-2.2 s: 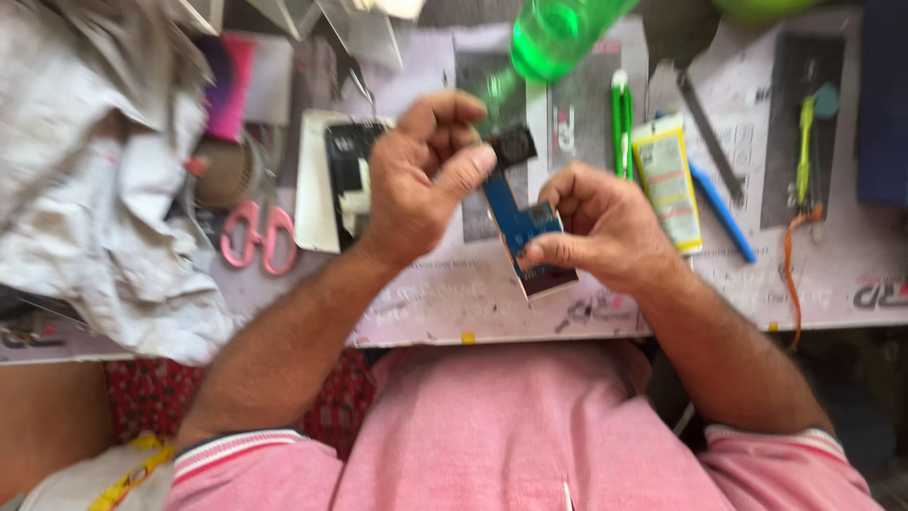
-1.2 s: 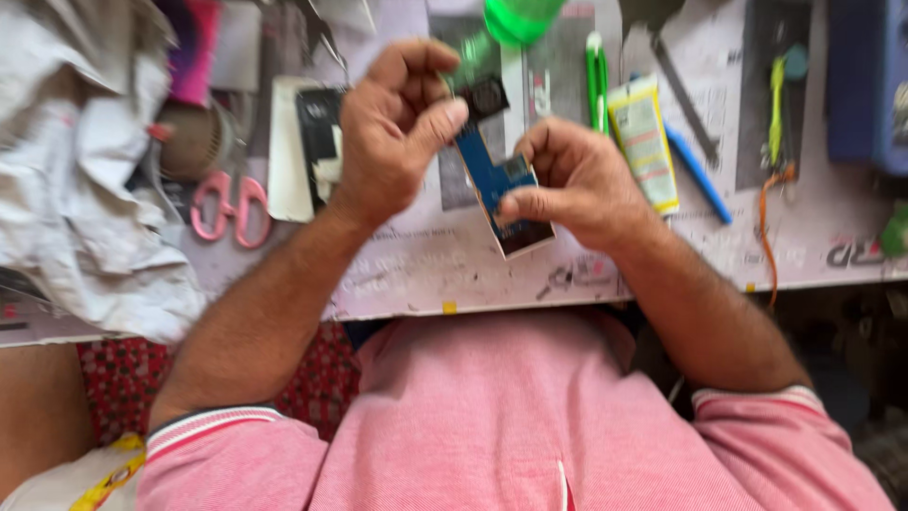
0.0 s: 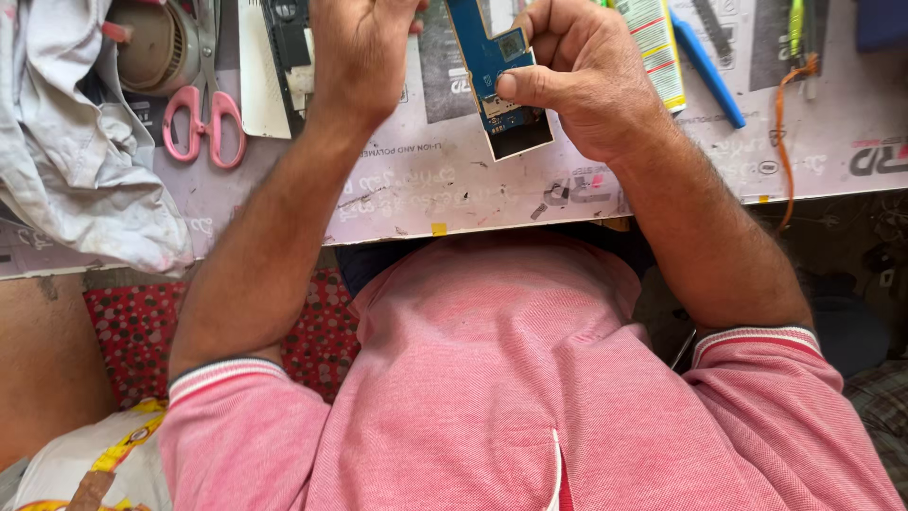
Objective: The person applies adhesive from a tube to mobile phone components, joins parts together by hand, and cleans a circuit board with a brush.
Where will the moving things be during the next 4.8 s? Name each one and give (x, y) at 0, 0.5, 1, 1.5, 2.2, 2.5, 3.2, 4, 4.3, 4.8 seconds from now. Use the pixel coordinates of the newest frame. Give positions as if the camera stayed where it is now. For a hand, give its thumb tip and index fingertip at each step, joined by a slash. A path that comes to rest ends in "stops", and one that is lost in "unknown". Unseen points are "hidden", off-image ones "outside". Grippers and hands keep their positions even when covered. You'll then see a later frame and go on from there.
blue phone circuit board with screen and white keypad: (492, 64) (448, 49) (455, 82) (460, 72) (464, 69) (471, 70) (483, 86) (485, 99) stops
left hand: outside (425, 24)/(472, 10) (371, 7)/(495, 26) (363, 3)/(501, 10) outside/(503, 11) outside/(511, 22) (483, 106)/(530, 44) (486, 131)/(536, 70) (491, 130)/(532, 84) (477, 124)/(526, 62)
right hand: (499, 88)/(509, 48) (447, 118)/(459, 80) (493, 153)/(485, 129) (498, 148)/(492, 146) (495, 158)/(501, 143) (478, 193)/(505, 107) (502, 138)/outside (532, 98)/(521, 4) (504, 120)/(480, 18) (516, 136)/(516, 40)

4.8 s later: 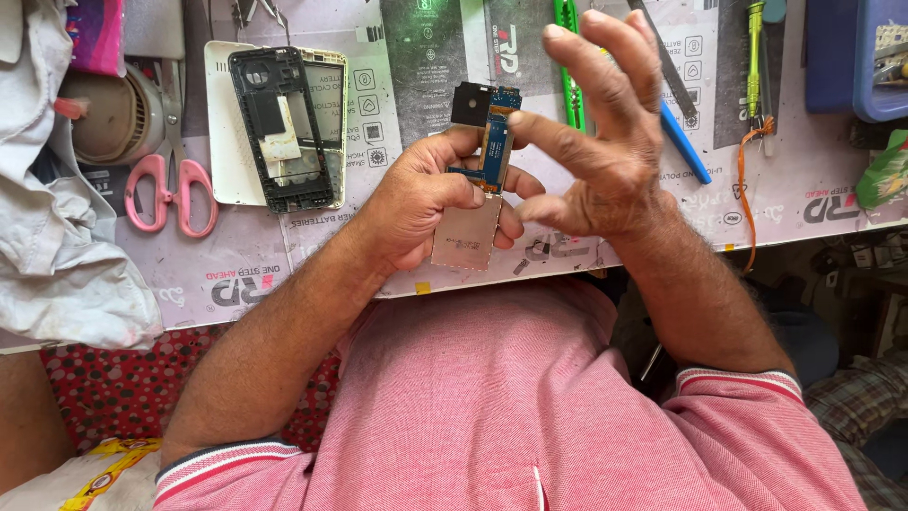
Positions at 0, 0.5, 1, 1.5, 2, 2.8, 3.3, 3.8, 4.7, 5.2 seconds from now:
blue phone circuit board with screen and white keypad: (475, 176) (452, 156) (452, 153) (456, 141) (433, 132) (434, 131) (424, 147) (429, 145) (434, 149) (436, 150)
left hand: (471, 202)/(518, 140) (415, 101)/(487, 104) (345, 79)/(486, 100) (358, 80)/(498, 116) (423, 104)/(466, 81) (401, 93)/(459, 90) (384, 91)/(433, 107) (394, 89)/(439, 127) (372, 93)/(447, 123) (380, 103)/(451, 129)
right hand: (515, 226)/(510, 126) (491, 245)/(490, 150) (496, 227)/(489, 207) (495, 123)/(499, 115) (518, 131)/(536, 101) (485, 173)/(478, 151) (472, 178)/(478, 145) (446, 205)/(438, 195) (451, 215)/(451, 217) (451, 222)/(435, 202)

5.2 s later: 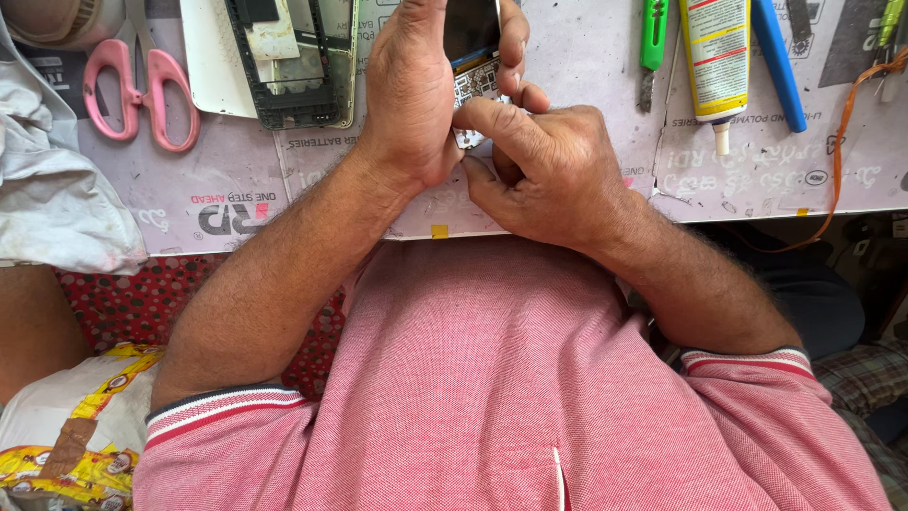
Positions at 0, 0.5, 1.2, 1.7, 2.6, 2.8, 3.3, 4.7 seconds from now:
blue phone circuit board with screen and white keypad: (472, 60) (471, 60) (475, 62) (476, 61) (481, 61) (487, 63) (504, 54) (510, 42)
left hand: outside/(495, 33) outside/(490, 35) outside/(496, 35) outside/(497, 37) outside/(507, 29) outside/(514, 29) outside outside
right hand: (479, 157)/(463, 129) (477, 169)/(466, 135) (474, 177)/(468, 142) (473, 179)/(463, 133) (512, 160)/(509, 150) (510, 166)/(507, 145) (532, 169)/(545, 162) (834, 40)/(842, 45)

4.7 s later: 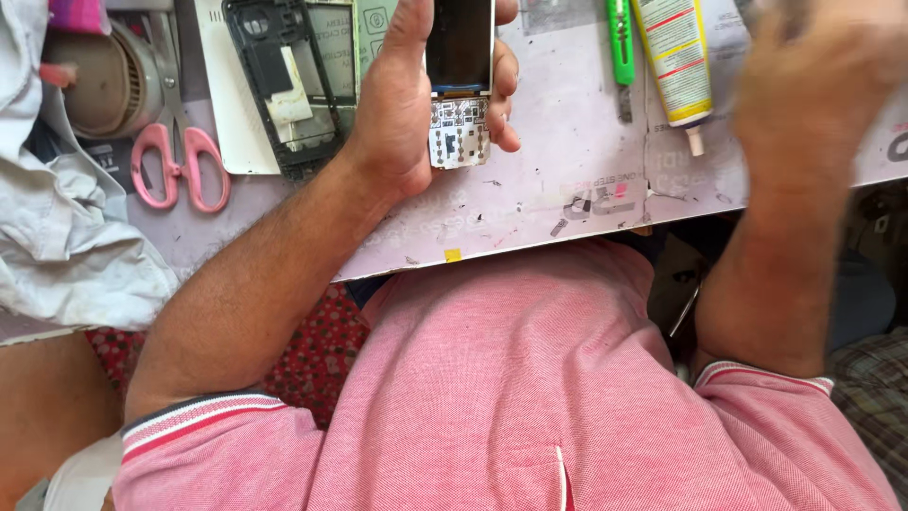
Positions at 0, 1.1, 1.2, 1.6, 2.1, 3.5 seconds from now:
blue toothbrush: hidden (554, 162) (536, 167) (526, 169) (538, 149) (606, 127)
left hand: outside/(508, 16) (449, 13)/(499, 48) (440, 7)/(493, 58) outside/(486, 70) outside/(502, 74) outside/(495, 36)
right hand: (784, 33)/(794, 36) (550, 174)/(538, 150) (535, 181)/(511, 159) (535, 177)/(493, 156) (541, 184)/(500, 167) (601, 146)/(592, 110)

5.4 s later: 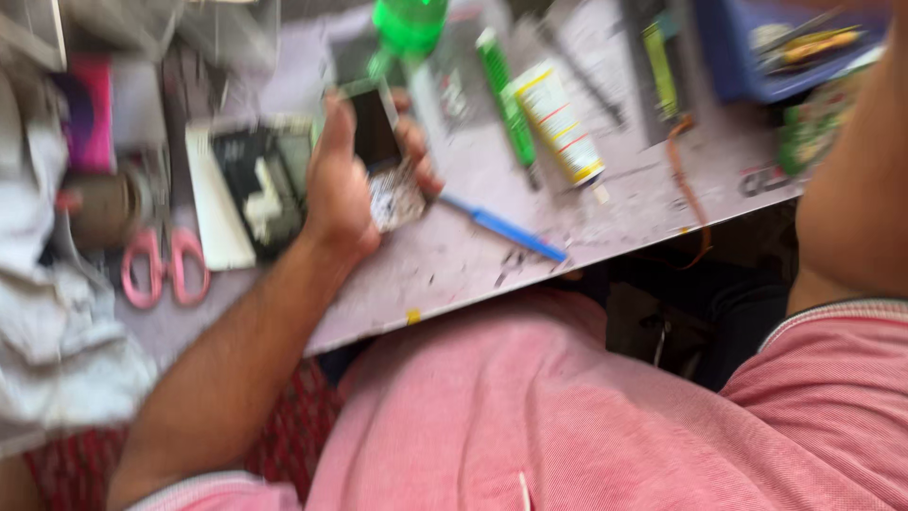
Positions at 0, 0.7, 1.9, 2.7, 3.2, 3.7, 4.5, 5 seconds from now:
blue phone circuit board with screen and white keypad: (383, 156) (381, 177) (391, 185) (395, 190) (393, 187) (388, 186) stops
left hand: (323, 98)/(400, 103) (315, 120)/(395, 124) (335, 131)/(401, 126) (335, 129)/(403, 127) (334, 129)/(403, 136) (324, 129)/(399, 131) (331, 133)/(404, 145) (330, 129)/(410, 154)

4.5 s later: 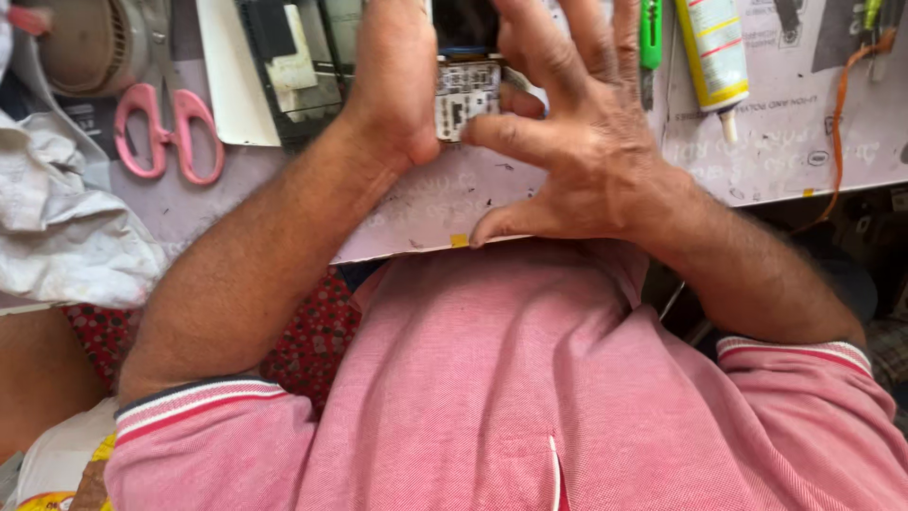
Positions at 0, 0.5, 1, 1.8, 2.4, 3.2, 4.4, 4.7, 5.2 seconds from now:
left hand: outside outside/(514, 16) outside/(509, 18) outside/(515, 7) outside outside outside/(529, 6) outside outside/(496, 35)
right hand: (477, 244)/(478, 145) (489, 241)/(485, 145) (493, 235)/(489, 139) (469, 231)/(472, 114) (465, 248)/(466, 152) (465, 236)/(464, 128) (481, 223)/(489, 101) (516, 177)/(524, 106) (601, 87)/(621, 75)

